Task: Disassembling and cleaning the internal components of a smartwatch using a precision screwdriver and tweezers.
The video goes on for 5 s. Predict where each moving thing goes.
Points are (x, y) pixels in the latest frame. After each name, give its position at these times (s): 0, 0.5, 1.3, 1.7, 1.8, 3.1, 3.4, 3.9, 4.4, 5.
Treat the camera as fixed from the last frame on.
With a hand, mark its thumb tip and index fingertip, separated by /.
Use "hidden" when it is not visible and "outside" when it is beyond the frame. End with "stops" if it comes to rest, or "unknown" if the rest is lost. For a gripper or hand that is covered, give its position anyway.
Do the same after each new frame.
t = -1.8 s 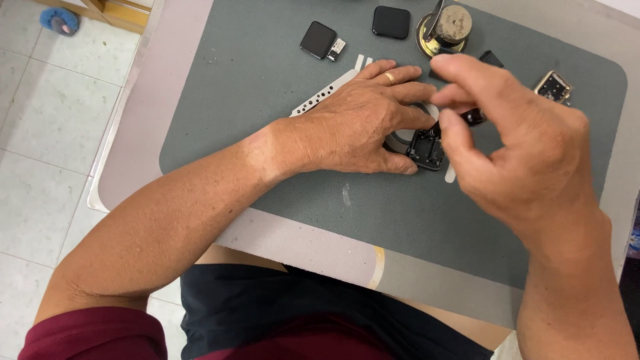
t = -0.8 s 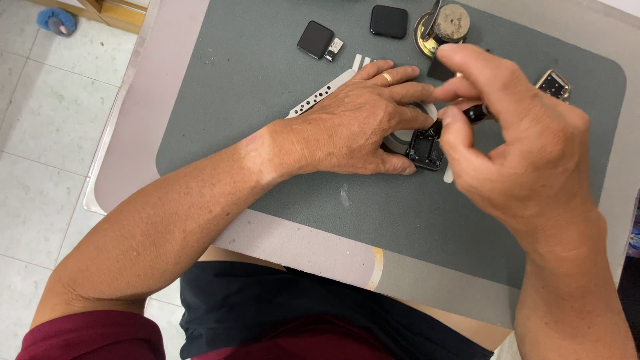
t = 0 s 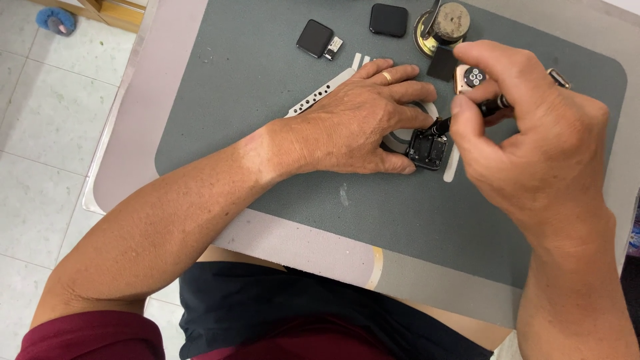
black precision screwdriver: (487, 108) (481, 110) (479, 115) hidden hidden (499, 112) (506, 110) (491, 111) hidden hidden
opened black smartwatch body: (427, 150) (427, 150) (427, 150) (416, 151) (422, 151) (452, 163) (452, 163) (452, 163) (398, 112) (411, 143)
left hand: (409, 173)/(430, 129) (411, 174)/(429, 130) (410, 173)/(433, 127) (406, 170)/(424, 129) (408, 173)/(440, 123) (438, 261)/(471, 248) (353, 246)/(377, 228) (377, 228)/(391, 214) (404, 147)/(402, 106) (417, 171)/(428, 127)
right hand: (480, 97)/(463, 56) (473, 104)/(455, 55) (461, 94)/(455, 64) (436, 106)/(416, 94) (442, 103)/(429, 80) (492, 107)/(485, 56) (489, 96)/(489, 37) (484, 113)/(477, 43) (450, 103)/(431, 62) (456, 105)/(432, 115)

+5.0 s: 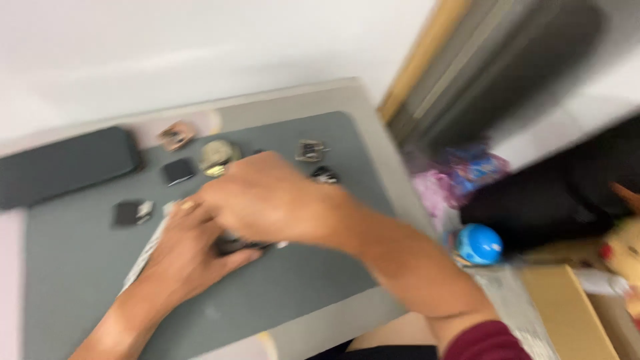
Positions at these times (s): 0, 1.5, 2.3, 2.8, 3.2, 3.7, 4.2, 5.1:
black precision screwdriver: hidden (244, 201) (237, 204) (237, 216) (257, 194) (232, 202) (233, 210) (238, 205)
opened black smartwatch body: (233, 243) (254, 229) (251, 237) stops
left hand: (256, 255)/(248, 220) (265, 245)/(253, 190) (256, 253)/(255, 209) (259, 252)/(256, 203) (261, 250)/(244, 182) (259, 252)/(250, 209) (258, 250)/(253, 200) (254, 250)/(252, 205)
right hand: (230, 212)/(225, 223) (251, 207)/(198, 197) (226, 201)/(217, 207) (229, 216)/(185, 217) (243, 199)/(235, 204) (230, 204)/(184, 194) (231, 209)/(192, 215) (241, 209)/(195, 204)

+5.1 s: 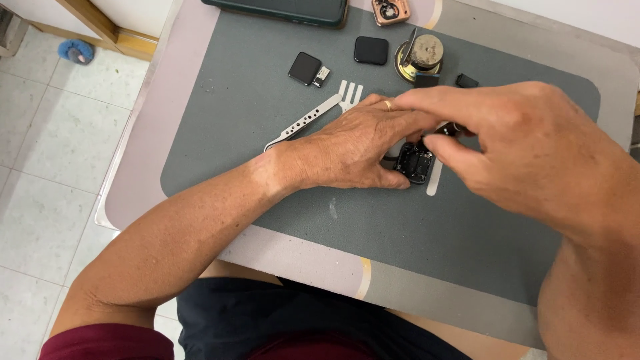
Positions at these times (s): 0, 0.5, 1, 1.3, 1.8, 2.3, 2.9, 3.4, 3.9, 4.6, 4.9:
black precision screwdriver: (447, 130) (447, 125) (447, 127) (441, 129) (456, 119) (440, 130) (452, 121) (440, 133) (448, 133) (453, 122) (449, 125)
left hand: (404, 184)/(438, 137) (401, 187)/(452, 110) (403, 187)/(447, 127) (404, 187)/(444, 122) (404, 188)/(446, 119) (405, 188)/(444, 125) (404, 186)/(418, 147) (403, 185)/(440, 132) (405, 188)/(442, 132) (404, 188)/(444, 110) (404, 187)/(444, 116)
right hand: (445, 136)/(398, 101) (446, 131)/(402, 88) (444, 131)/(399, 99) (448, 142)/(391, 92) (452, 113)/(417, 91) (444, 143)/(389, 96) (432, 121)/(411, 97) (439, 145)/(386, 98) (439, 135)/(402, 103) (433, 125)/(411, 97) (436, 125)/(409, 97)

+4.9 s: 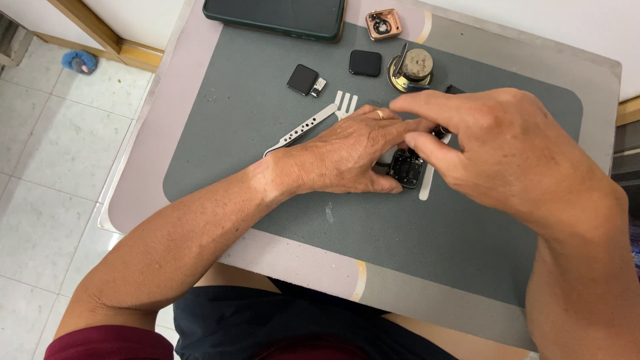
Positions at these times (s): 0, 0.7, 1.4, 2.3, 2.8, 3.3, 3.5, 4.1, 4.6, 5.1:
black precision screwdriver: (439, 132) (431, 140) (435, 142) (430, 144) (442, 140) (424, 133) (420, 137) (424, 128) (432, 124) (429, 130)
left hand: (398, 191)/(435, 124) (397, 190)/(431, 143) (397, 189)/(431, 141) (397, 189)/(425, 147) (396, 189)/(429, 139) (397, 189)/(421, 150) (400, 193)/(425, 140) (398, 188)/(405, 155) (395, 186)/(426, 128) (394, 185)/(420, 140)
right hand: (427, 132)/(401, 106) (423, 148)/(383, 106) (430, 150)/(387, 112) (422, 144)/(382, 112) (425, 122)/(421, 117) (417, 128)/(385, 89) (410, 137)/(380, 103) (422, 131)/(389, 106) (427, 122)/(409, 102) (424, 137)/(391, 101)

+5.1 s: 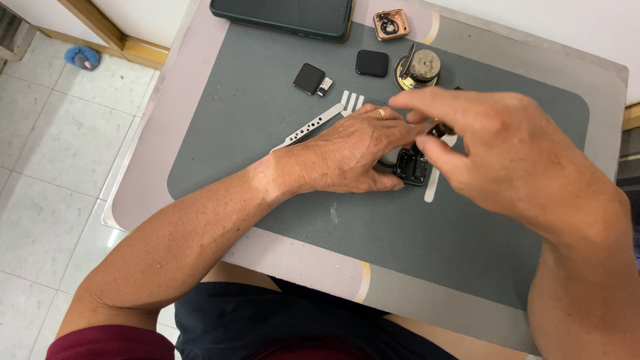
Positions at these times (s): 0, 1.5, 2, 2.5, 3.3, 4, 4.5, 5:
black precision screwdriver: (437, 131) (451, 127) (445, 135) (454, 138) (461, 138) (453, 133) (456, 133) (453, 139)
right hand: (431, 138)/(399, 102) (446, 131)/(411, 100) (446, 134)/(404, 104) (462, 145)/(420, 97) (443, 134)/(430, 102) (437, 130)/(422, 78) (442, 123)/(424, 77) (441, 122)/(424, 93)

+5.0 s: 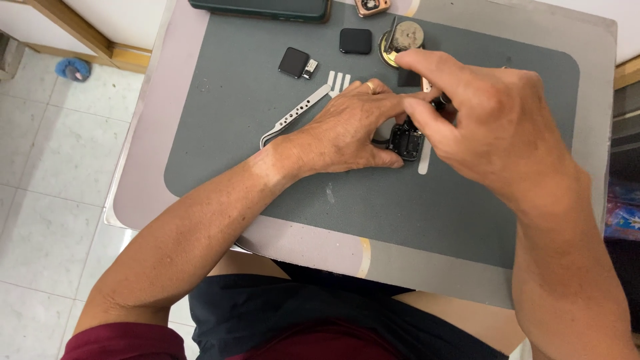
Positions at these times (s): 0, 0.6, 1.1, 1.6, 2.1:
black precision screwdriver: (438, 104) (437, 108) (429, 116) (460, 161) (454, 178)
opened black smartwatch body: (406, 142) (408, 144) (400, 154) (388, 172) (393, 179)
left hand: (399, 167)/(436, 99) (400, 165)/(435, 100) (395, 176)/(425, 112) (378, 191)/(404, 129) (362, 204)/(374, 141)
right hand: (425, 89)/(405, 61) (434, 95)/(406, 67) (411, 108)/(394, 67) (443, 143)/(464, 114) (464, 186)/(461, 182)

